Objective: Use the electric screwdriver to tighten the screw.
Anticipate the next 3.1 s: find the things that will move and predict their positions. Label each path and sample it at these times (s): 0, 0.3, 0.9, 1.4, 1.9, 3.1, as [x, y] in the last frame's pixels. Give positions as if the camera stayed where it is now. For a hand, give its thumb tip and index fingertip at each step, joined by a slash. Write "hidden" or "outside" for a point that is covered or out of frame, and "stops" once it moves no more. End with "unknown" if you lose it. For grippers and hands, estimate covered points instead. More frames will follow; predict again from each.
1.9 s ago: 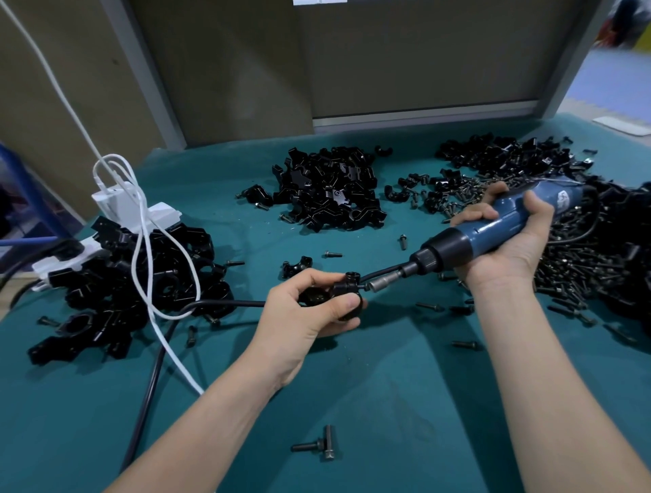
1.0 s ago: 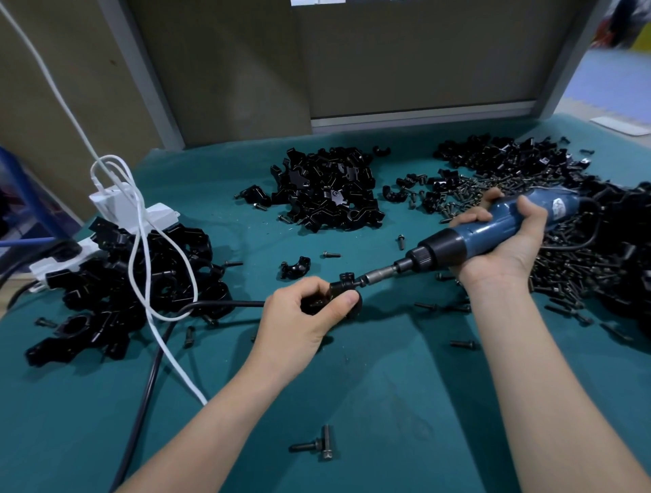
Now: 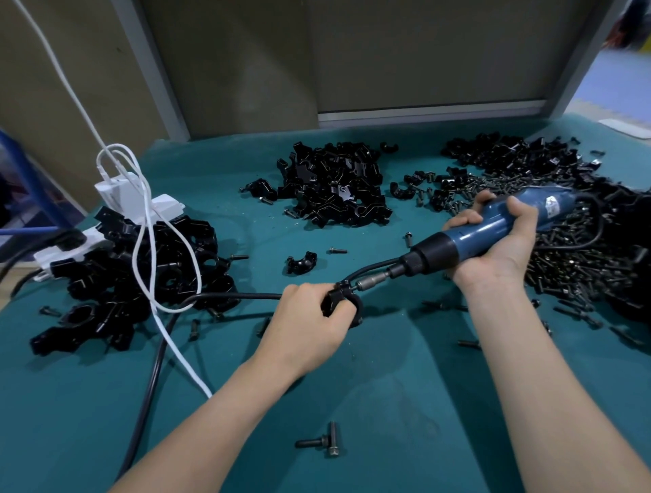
blue electric screwdriver: [472, 238] [471, 237] [489, 227] [500, 217] [494, 217] [459, 238]
assembled black plastic clamp: [343, 304] [345, 309] [353, 315] [359, 316] [320, 294] [332, 288]
left hand: [348, 304]/[331, 322] [349, 302]/[333, 330] [351, 307]/[334, 330] [366, 315]/[353, 339] [328, 286]/[327, 312] [326, 294]/[319, 307]
right hand: [501, 193]/[488, 198] [497, 193]/[490, 200] [519, 188]/[507, 186] [532, 176]/[523, 161] [533, 179]/[528, 163] [473, 194]/[468, 206]

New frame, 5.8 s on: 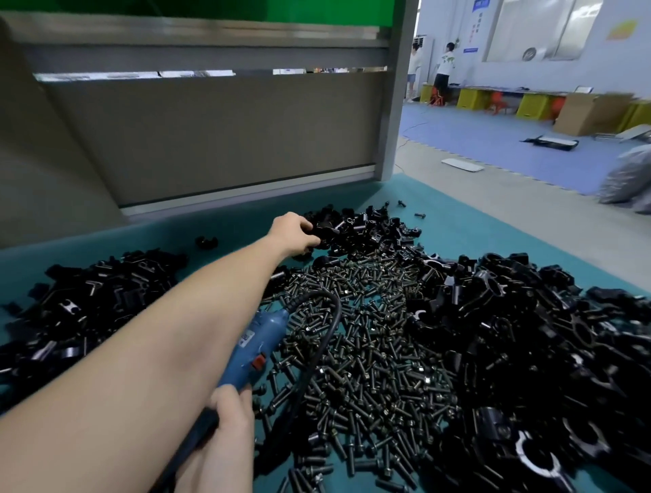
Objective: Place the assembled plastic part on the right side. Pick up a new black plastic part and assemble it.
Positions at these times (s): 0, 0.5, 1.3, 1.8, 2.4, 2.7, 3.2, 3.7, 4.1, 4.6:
blue electric screwdriver: hidden hidden [194, 417] [180, 422] [152, 452] stops
black plastic clamp half: [313, 234] [228, 253] [173, 264] [149, 315] [66, 491] outside outside outside outside outside
black plastic clamp half: hidden hidden hidden [166, 271] outside outside outside outside outside outside
left hand: [316, 240]/[312, 232] [216, 249]/[231, 248] [193, 285]/[168, 270] [174, 278]/[170, 276] outside outside/[6, 478] outside outside outside outside

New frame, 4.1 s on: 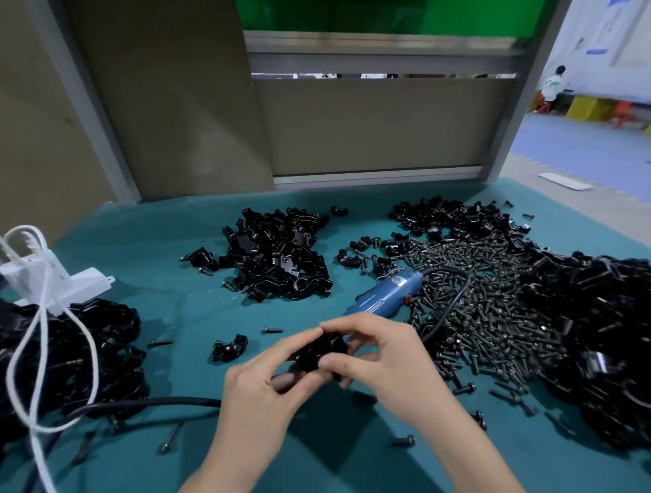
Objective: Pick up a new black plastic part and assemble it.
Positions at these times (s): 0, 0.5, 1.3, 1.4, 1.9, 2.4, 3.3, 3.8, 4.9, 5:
black plastic clamp half: [330, 352] [355, 376] [356, 375] [357, 379] [354, 373] [356, 375] [356, 383] stops
black plastic clamp half: [312, 354] [341, 375] [344, 374] [345, 378] [344, 372] [345, 373] [343, 378] stops
left hand: [329, 380]/[326, 329] [352, 409]/[347, 361] [354, 415]/[344, 373] [360, 418]/[345, 377] [354, 417]/[345, 370] [358, 416]/[348, 371] [358, 396]/[345, 370] [359, 398]/[350, 373] stops
right hand: [318, 363]/[316, 330] [353, 394]/[348, 362] [421, 238]/[413, 234] [410, 243]/[403, 241] [407, 245]/[399, 246] [365, 243]/[363, 242] [334, 359]/[333, 348] [344, 368]/[351, 358] [335, 362]/[343, 362] [334, 370]/[341, 366]

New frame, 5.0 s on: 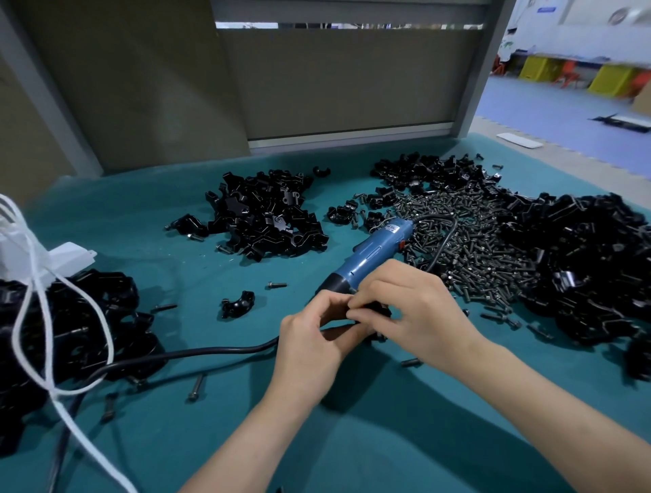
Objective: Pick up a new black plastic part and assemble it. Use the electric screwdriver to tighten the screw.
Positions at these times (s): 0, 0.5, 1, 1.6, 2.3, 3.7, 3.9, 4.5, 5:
blue electric screwdriver: [360, 263] [360, 263] [360, 263] [360, 263] [360, 263] [360, 263] [360, 263] [353, 252] [420, 228]
black plastic clamp half: [372, 313] [375, 314] [372, 316] [376, 316] [379, 316] [350, 315] [324, 313] [324, 320] [291, 304]
black plastic clamp half: [358, 313] [362, 313] [359, 312] [364, 313] [366, 315] [338, 317] [314, 313] [315, 321] [281, 305]
dark metal screw: hidden hidden hidden [386, 290] [384, 302] [355, 296] [325, 300] [325, 309] [293, 292]
left hand: [373, 324]/[366, 307] [374, 330]/[366, 296] [373, 327]/[372, 297] [374, 328]/[371, 296] [376, 330]/[375, 298] [386, 318]/[372, 279] [364, 301]/[354, 304] [353, 309]/[350, 320] [318, 295]/[311, 304]
right hand: [351, 305]/[356, 301] [374, 318]/[361, 300] [374, 314]/[362, 300] [383, 274]/[381, 284] [374, 299]/[385, 297] [361, 295]/[345, 306] [346, 292]/[341, 311] [350, 226]/[390, 226] [441, 192]/[427, 190]

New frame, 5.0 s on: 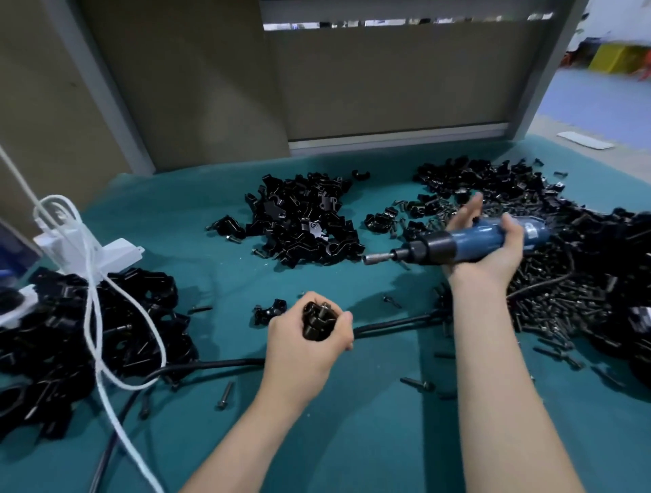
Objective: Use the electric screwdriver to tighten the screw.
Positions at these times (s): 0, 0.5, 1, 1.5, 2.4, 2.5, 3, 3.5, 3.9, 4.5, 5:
blue electric screwdriver: [466, 244] [449, 212] [452, 216] [452, 217] [449, 217] [449, 216] [450, 213] [466, 216] [475, 223] [464, 225] [396, 291]
black plastic clamp half: [322, 321] [324, 324] [337, 337] [335, 334] [342, 339] [342, 339] [342, 338] [342, 351] [330, 339] [311, 313] [301, 310]
black plastic clamp half: [312, 321] [315, 324] [329, 337] [326, 333] [333, 338] [332, 338] [332, 338] [332, 356] [321, 342] [304, 316] [293, 313]
dark metal screw: [324, 309] [330, 314] [342, 332] [339, 326] [346, 331] [346, 331] [340, 330] [343, 328] [347, 327] [320, 296] [309, 292]
left hand: [351, 314]/[343, 323] [352, 322]/[339, 338] [364, 337]/[345, 343] [365, 336]/[345, 343] [372, 341]/[345, 347] [373, 340]/[343, 348] [376, 343]/[346, 313] [356, 327]/[357, 336] [336, 302]/[347, 324] [297, 276]/[318, 302] [293, 273]/[311, 296]
right hand: [494, 207]/[477, 203] [464, 160]/[454, 164] [464, 164]/[454, 165] [465, 165]/[455, 163] [462, 166]/[449, 164] [460, 165]/[449, 162] [461, 161]/[449, 159] [505, 169]/[477, 150] [509, 163]/[485, 156] [469, 172]/[454, 178] [376, 243]/[399, 253]

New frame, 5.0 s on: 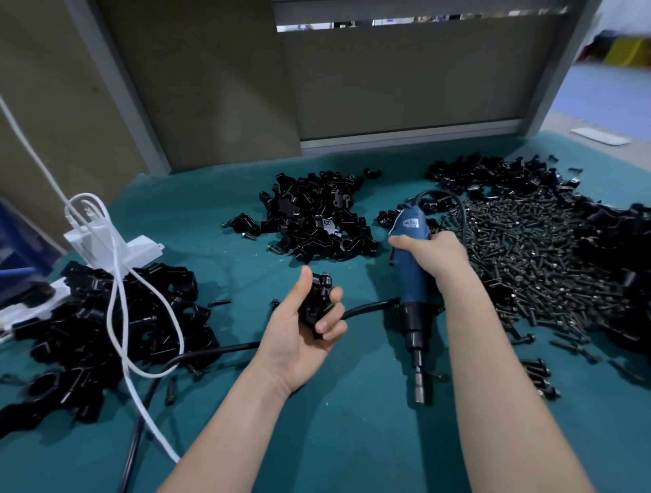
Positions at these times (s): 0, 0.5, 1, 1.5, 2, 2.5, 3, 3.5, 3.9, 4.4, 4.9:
blue electric screwdriver: [412, 285] [430, 270] stops
black plastic clamp half: [319, 302] [336, 317] [342, 318] [343, 323] [341, 322] [342, 323] stops
black plastic clamp half: [311, 305] [327, 321] [334, 322] [334, 326] [332, 325] [333, 327] stops
dark metal screw: [327, 285] [348, 296] [378, 306] [364, 295] [355, 306] [357, 310] [356, 312] [363, 313] [364, 317] [362, 314] [358, 314]
left hand: [312, 266]/[329, 289] [344, 283]/[357, 305] [352, 294]/[358, 303] [346, 286]/[359, 305] [344, 281]/[359, 312] [345, 282]/[362, 313] [349, 282]/[363, 313] [356, 288]/[369, 310] [360, 290]/[363, 309] [351, 284]/[369, 304] [347, 282]/[363, 306]
right hand: [389, 239]/[412, 249] [343, 291]/[355, 299] [388, 297]/[376, 302] [369, 286]/[366, 281] [353, 301]/[358, 296] [355, 300]/[362, 300] [352, 305]/[365, 303] [360, 303]/[370, 305] [361, 313]/[377, 309] [360, 308]/[372, 307] [359, 311]/[367, 303]

